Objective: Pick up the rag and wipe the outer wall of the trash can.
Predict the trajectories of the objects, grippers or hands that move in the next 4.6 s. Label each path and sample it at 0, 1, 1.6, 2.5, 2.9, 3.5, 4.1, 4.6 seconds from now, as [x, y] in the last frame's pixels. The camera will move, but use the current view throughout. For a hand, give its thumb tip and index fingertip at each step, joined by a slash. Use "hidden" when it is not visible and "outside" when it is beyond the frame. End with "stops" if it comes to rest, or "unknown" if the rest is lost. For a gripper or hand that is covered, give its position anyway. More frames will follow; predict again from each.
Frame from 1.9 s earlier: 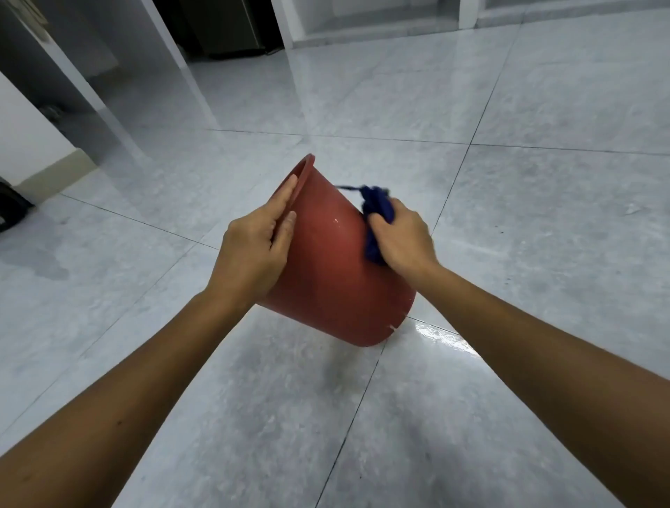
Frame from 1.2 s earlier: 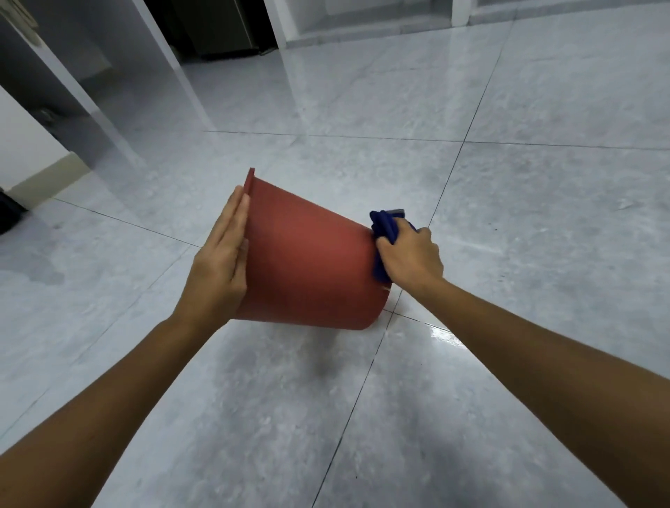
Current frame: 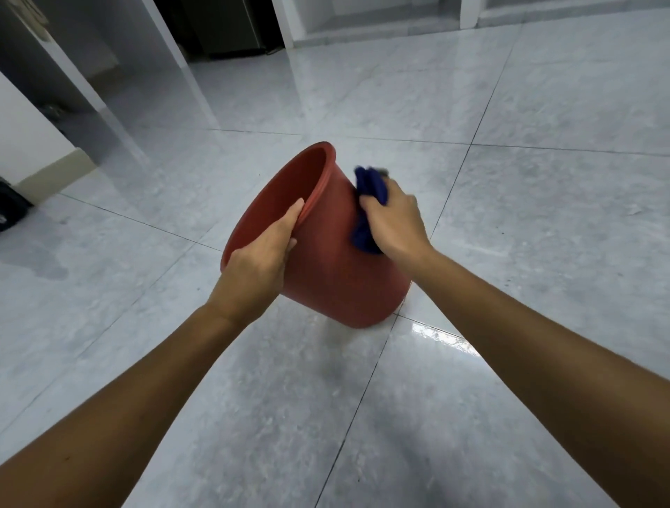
red plastic trash can: [322, 241] [322, 246] [325, 253] [329, 247] [328, 241] [320, 249] [336, 265] [370, 261]
dark blue rag: [367, 206] [386, 236] [380, 221] [374, 224] [399, 227] [377, 227] [428, 171] [479, 158]
left hand: [292, 240]/[300, 205] [252, 244]/[247, 203] [272, 187]/[278, 177] [253, 235]/[262, 192] [275, 229]/[268, 190] [271, 182]/[277, 156] [264, 208]/[221, 204] [285, 230]/[283, 227]
right hand: [366, 196]/[365, 179] [385, 227]/[388, 215] [380, 218]/[379, 206] [378, 214]/[380, 201] [398, 227]/[402, 208] [373, 233]/[383, 206] [436, 162]/[423, 157] [482, 143]/[464, 138]

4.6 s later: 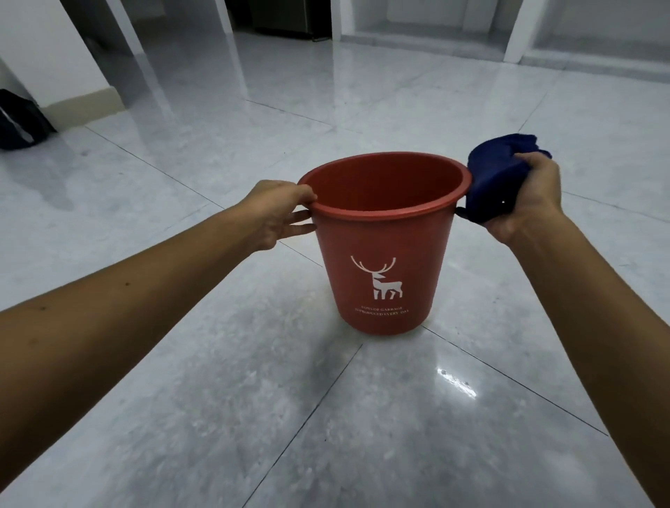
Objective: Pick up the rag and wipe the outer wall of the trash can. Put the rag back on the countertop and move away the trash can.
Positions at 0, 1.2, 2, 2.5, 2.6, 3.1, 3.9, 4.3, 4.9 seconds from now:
red plastic trash can: [384, 243] [446, 112] [446, 112] [446, 112] [446, 112] [446, 112] [446, 112] [446, 112] [471, 165]

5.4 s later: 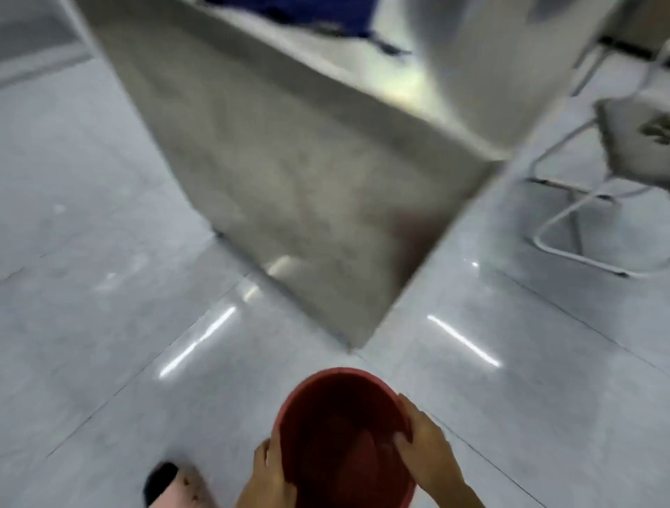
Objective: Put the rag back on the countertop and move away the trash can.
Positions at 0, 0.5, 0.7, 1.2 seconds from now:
red plastic trash can: [343, 440] [514, 344] [491, 306] [475, 298]
left hand: [294, 456]/[276, 413] [458, 344]/[456, 315] [441, 311]/[441, 283] [445, 306]/[436, 288]
right hand: [396, 435]/[396, 391] [554, 349]/[547, 341] [519, 311]/[516, 307] [498, 316]/[495, 311]

